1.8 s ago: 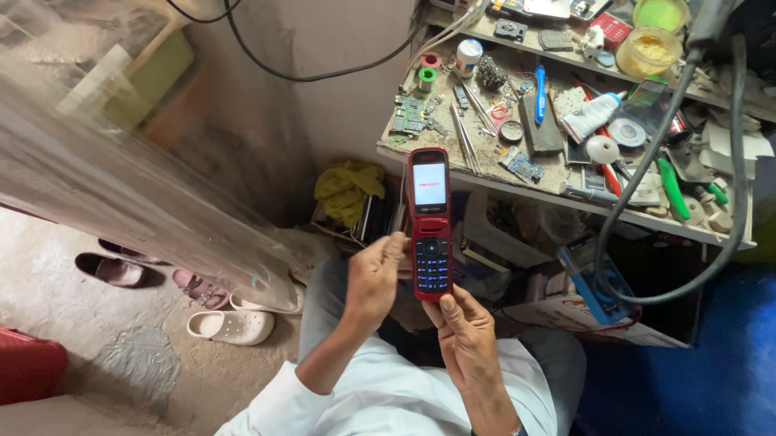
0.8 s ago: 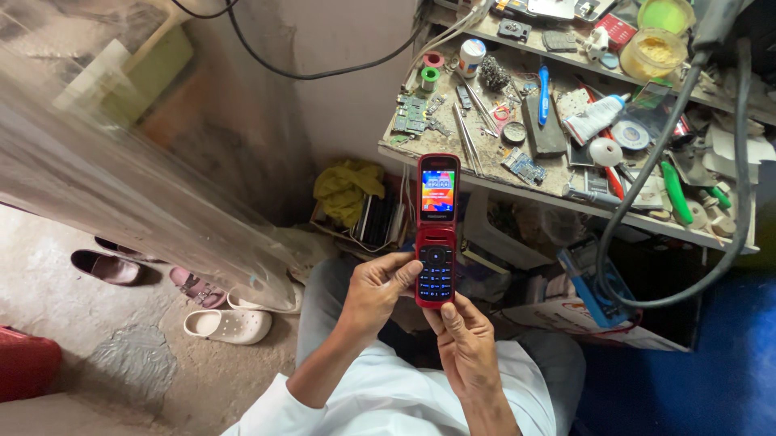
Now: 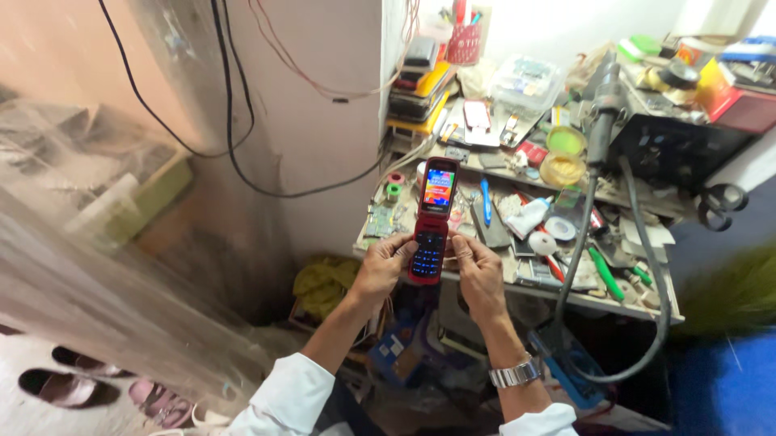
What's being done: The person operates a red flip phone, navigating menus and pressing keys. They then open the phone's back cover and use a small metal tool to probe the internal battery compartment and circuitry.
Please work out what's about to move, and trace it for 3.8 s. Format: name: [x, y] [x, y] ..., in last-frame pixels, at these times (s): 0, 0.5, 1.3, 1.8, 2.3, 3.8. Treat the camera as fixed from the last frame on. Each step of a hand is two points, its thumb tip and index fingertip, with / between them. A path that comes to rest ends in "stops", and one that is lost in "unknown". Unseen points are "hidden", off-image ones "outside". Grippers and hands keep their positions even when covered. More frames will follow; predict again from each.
red flip phone: [433, 222] [436, 214] [444, 205] stops
left hand: [417, 243]/[428, 240] [422, 237]/[432, 231] [428, 226]/[439, 221] stops

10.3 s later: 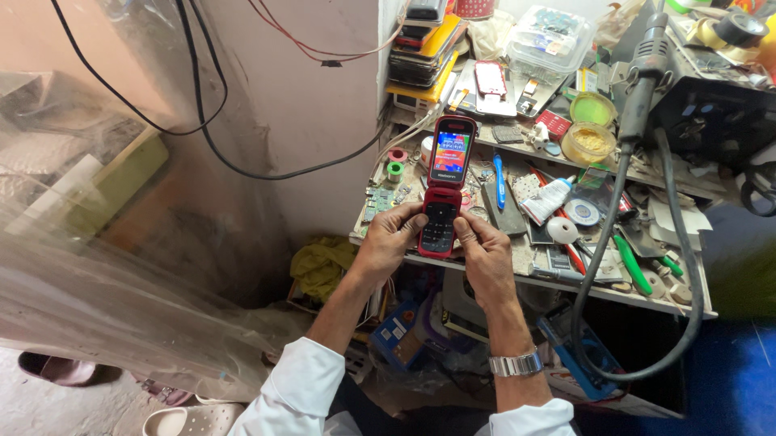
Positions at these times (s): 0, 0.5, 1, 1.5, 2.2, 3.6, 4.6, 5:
right hand: [456, 221]/[446, 210] [456, 221]/[445, 209] [455, 221]/[444, 210] [455, 221]/[445, 211] [455, 221]/[445, 210] [440, 222]/[438, 216] [443, 222]/[439, 214] [450, 221]/[443, 213]

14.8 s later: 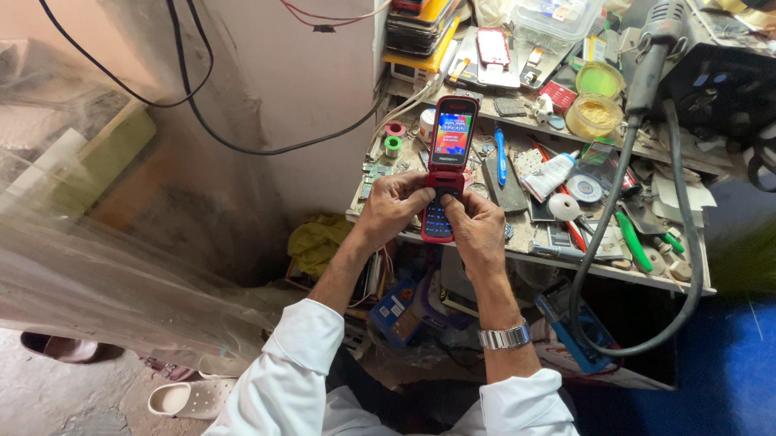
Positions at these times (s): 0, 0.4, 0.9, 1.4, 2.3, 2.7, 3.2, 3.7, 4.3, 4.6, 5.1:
red flip phone: [446, 173] [445, 174] [425, 144] [432, 143] [437, 139] [439, 142] stops
left hand: [430, 192]/[439, 179] [430, 193]/[439, 180] [413, 167]/[426, 156] [418, 166]/[427, 148] [423, 157]/[409, 120] [418, 160]/[422, 144] [424, 162]/[422, 152] [439, 164]/[425, 152] stops

